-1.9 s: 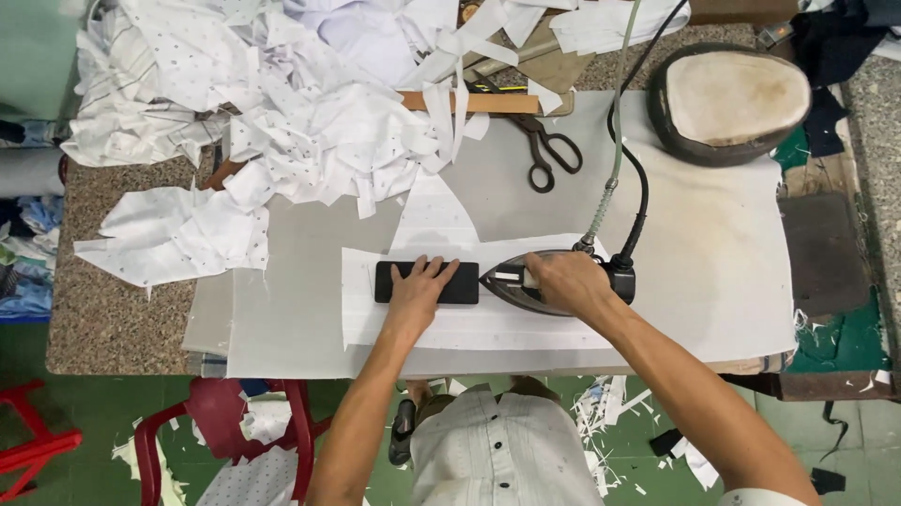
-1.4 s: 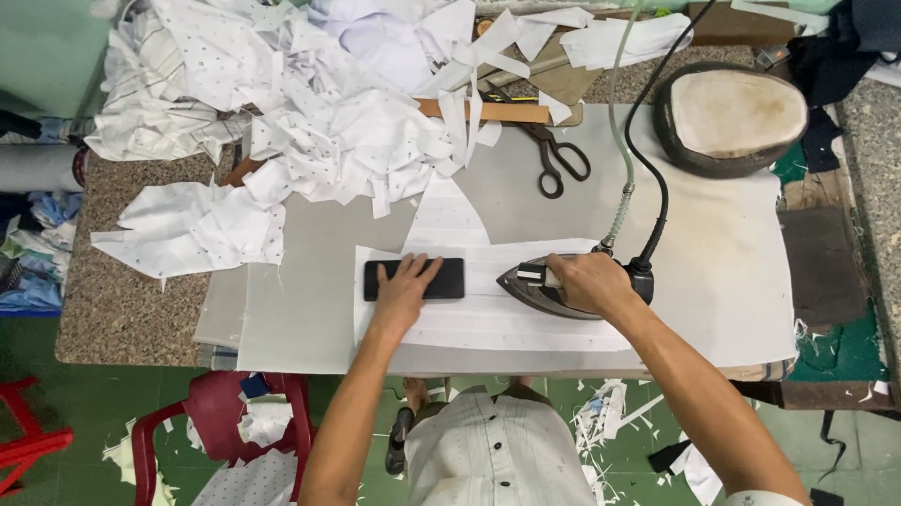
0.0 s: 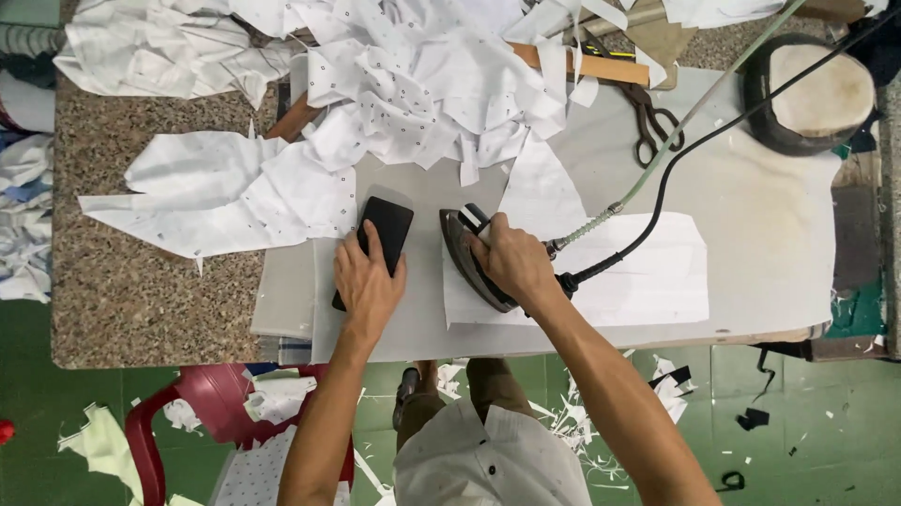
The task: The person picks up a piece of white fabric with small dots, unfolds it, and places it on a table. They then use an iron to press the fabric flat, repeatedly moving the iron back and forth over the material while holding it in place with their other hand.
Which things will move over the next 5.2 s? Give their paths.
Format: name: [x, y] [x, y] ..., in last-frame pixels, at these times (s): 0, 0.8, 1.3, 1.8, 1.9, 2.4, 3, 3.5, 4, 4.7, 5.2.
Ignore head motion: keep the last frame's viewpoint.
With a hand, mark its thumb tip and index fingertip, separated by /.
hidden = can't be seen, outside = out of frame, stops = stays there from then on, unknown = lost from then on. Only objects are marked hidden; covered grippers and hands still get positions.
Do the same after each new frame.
steam iron with cord and hose: [494, 261] [490, 253] [489, 251] [495, 264] [494, 264] [496, 266] [496, 248] [522, 255] [503, 251] [496, 251] [494, 248]
black rectangular phone-like block: [372, 256] [375, 248] [375, 255] [374, 256] [374, 256] [374, 257] [368, 302] [541, 348] [600, 268] [590, 259] [588, 259]
left hand: [399, 253]/[368, 220] [401, 249]/[370, 218] [400, 252]/[367, 224] [400, 251]/[367, 224] [400, 251]/[367, 224] [400, 251]/[366, 224] [397, 300]/[354, 282] [570, 351]/[541, 320] [606, 279]/[625, 260] [619, 276]/[622, 243] [614, 274]/[618, 247]
right hand: [470, 239]/[496, 240] [482, 223]/[501, 203] [465, 229]/[485, 204] [470, 232]/[496, 233] [469, 231]/[496, 234] [467, 232]/[496, 232] [467, 238]/[487, 220] [496, 279]/[496, 239] [472, 275]/[483, 247] [474, 272]/[455, 246] [464, 277]/[473, 246]

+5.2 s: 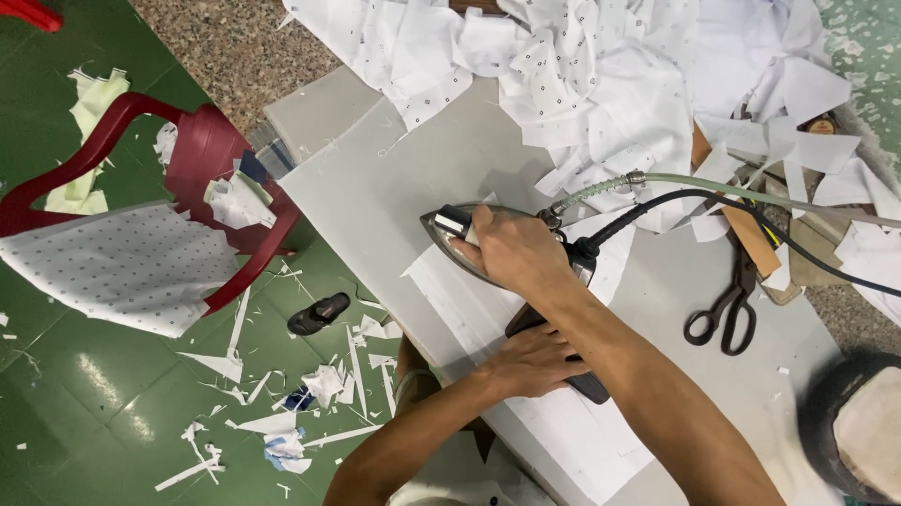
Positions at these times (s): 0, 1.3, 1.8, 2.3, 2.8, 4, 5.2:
steam iron with cord and hose: [503, 247] [495, 225] [489, 205] [534, 178] [590, 343] [608, 410] [605, 410]
black rectangular phone-like block: [560, 351] [498, 322] [495, 320] [488, 282] [475, 247] [476, 252] [495, 266]
left hand: [566, 384]/[593, 368] [521, 350]/[532, 317] [523, 350]/[531, 313] [505, 308]/[513, 270] [482, 250]/[493, 232] [489, 269]/[493, 237] [472, 286]/[531, 266]
right hand: [455, 243]/[488, 228] [441, 226]/[469, 208] [431, 201]/[461, 187] [473, 180]/[508, 164] [543, 332]/[576, 318] [572, 388]/[598, 381] [575, 390]/[599, 382]

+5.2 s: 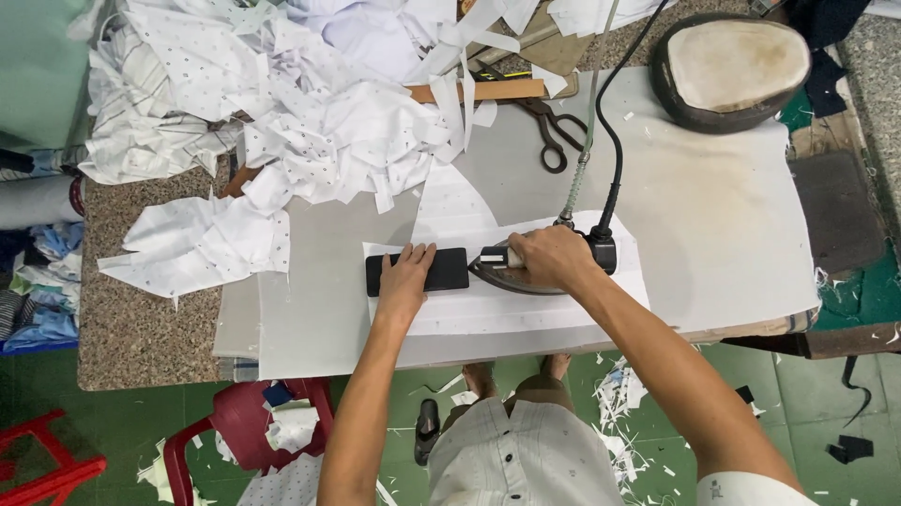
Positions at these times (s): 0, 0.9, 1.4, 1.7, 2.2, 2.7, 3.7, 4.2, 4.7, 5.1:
steam iron with cord and hose: [542, 263] [541, 262] [532, 251] [531, 258] [584, 256] [553, 260] [397, 263] stops
black rectangular phone-like block: [417, 271] [415, 271] [368, 272] [367, 272] [452, 267] [396, 269] [298, 277] [298, 288] [299, 297] [301, 299]
left hand: [420, 296]/[434, 246] [416, 295]/[432, 245] [377, 296]/[380, 248] [376, 287]/[380, 245] [456, 284]/[469, 242] [409, 284]/[408, 243] [320, 275]/[291, 252] [317, 281]/[292, 265] [317, 290]/[291, 274] [328, 292]/[294, 276]
right hand: [512, 275]/[522, 254] [515, 271]/[511, 246] [506, 270]/[523, 250] [503, 271]/[520, 251] [552, 262]/[569, 246] [524, 267]/[540, 249] [369, 257]/[393, 250] stops

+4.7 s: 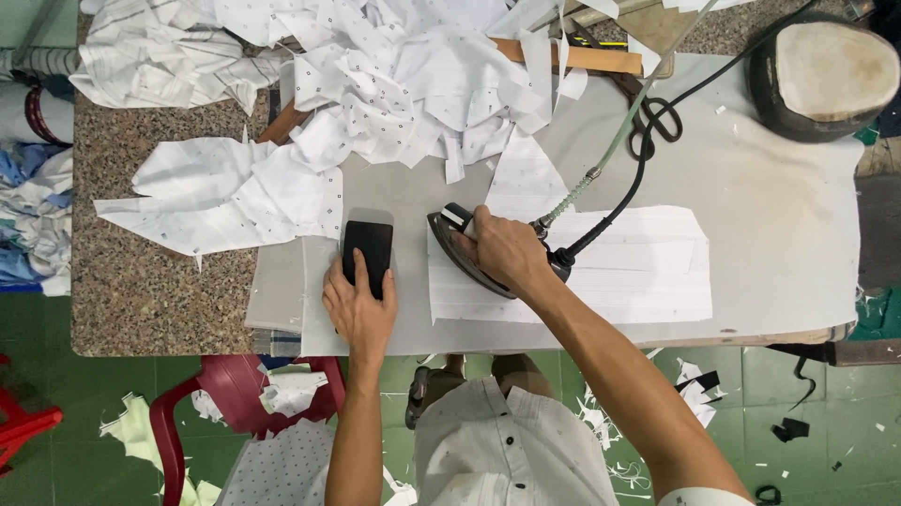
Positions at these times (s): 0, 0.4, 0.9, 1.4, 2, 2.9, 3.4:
steam iron with cord and hose: [491, 253] [490, 254] [618, 254] [707, 238] [714, 240] [713, 245] [763, 260]
black rectangular phone-like block: [366, 275] [364, 277] [456, 264] [551, 251] [481, 244] [535, 256] [557, 251]
left hand: [386, 269]/[357, 249] [395, 271]/[358, 250] [471, 280]/[478, 238] [554, 275]/[572, 224] [488, 271]/[496, 218] [540, 281]/[550, 229] [564, 276]/[571, 228]
right hand: [459, 240]/[483, 236] [458, 239]/[482, 238] [572, 273]/[589, 253] [670, 252]/[683, 236] [674, 248]/[688, 233] [681, 248]/[693, 236] [735, 240]/[747, 241]

